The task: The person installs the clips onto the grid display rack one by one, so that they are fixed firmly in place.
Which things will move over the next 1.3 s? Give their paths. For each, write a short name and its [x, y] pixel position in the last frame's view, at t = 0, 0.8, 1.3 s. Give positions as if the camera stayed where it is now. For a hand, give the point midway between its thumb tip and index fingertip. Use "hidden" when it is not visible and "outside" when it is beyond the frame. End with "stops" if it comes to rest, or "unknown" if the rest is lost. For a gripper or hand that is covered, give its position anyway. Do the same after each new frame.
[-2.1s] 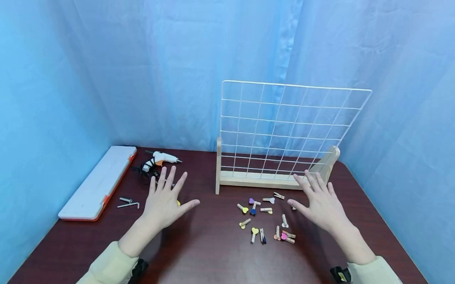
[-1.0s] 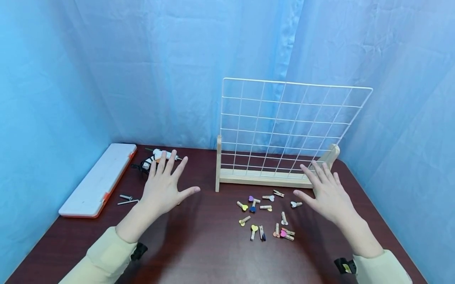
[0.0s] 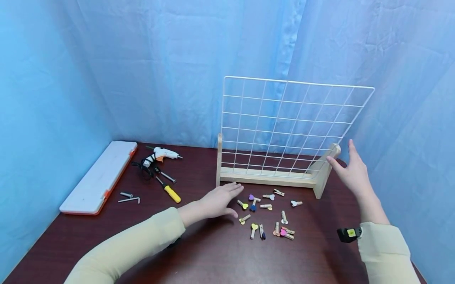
right hand: [343, 148] [332, 153] [332, 152]

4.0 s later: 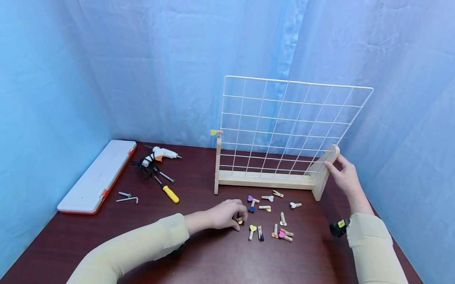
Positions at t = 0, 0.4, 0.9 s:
yellow heart wooden clip: [240, 221] [230, 182] [215, 127]
left hand: [246, 223] [242, 190] [217, 126]

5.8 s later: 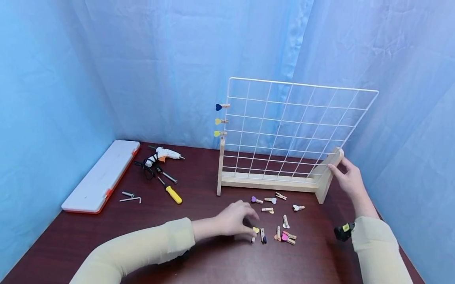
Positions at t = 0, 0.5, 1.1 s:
yellow heart wooden clip: [255, 234] [253, 233] [246, 189]
left hand: [261, 225] [259, 232] [252, 188]

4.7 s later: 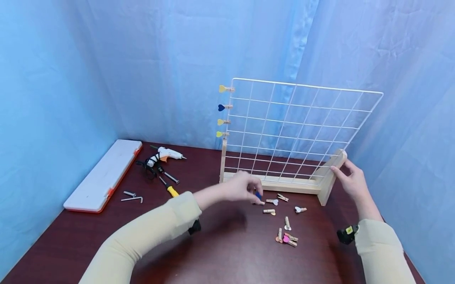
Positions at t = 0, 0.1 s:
navy heart wooden clip: [257, 195] [255, 183]
left hand: [264, 199] [263, 190]

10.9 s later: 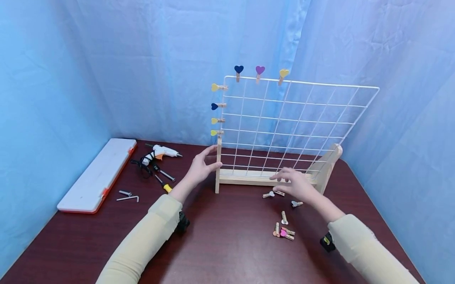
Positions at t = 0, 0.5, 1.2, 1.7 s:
pale pink heart wooden clip: [269, 194] [270, 194] [285, 148] [317, 78]
right hand: [275, 182] [273, 194] [291, 145] [321, 74]

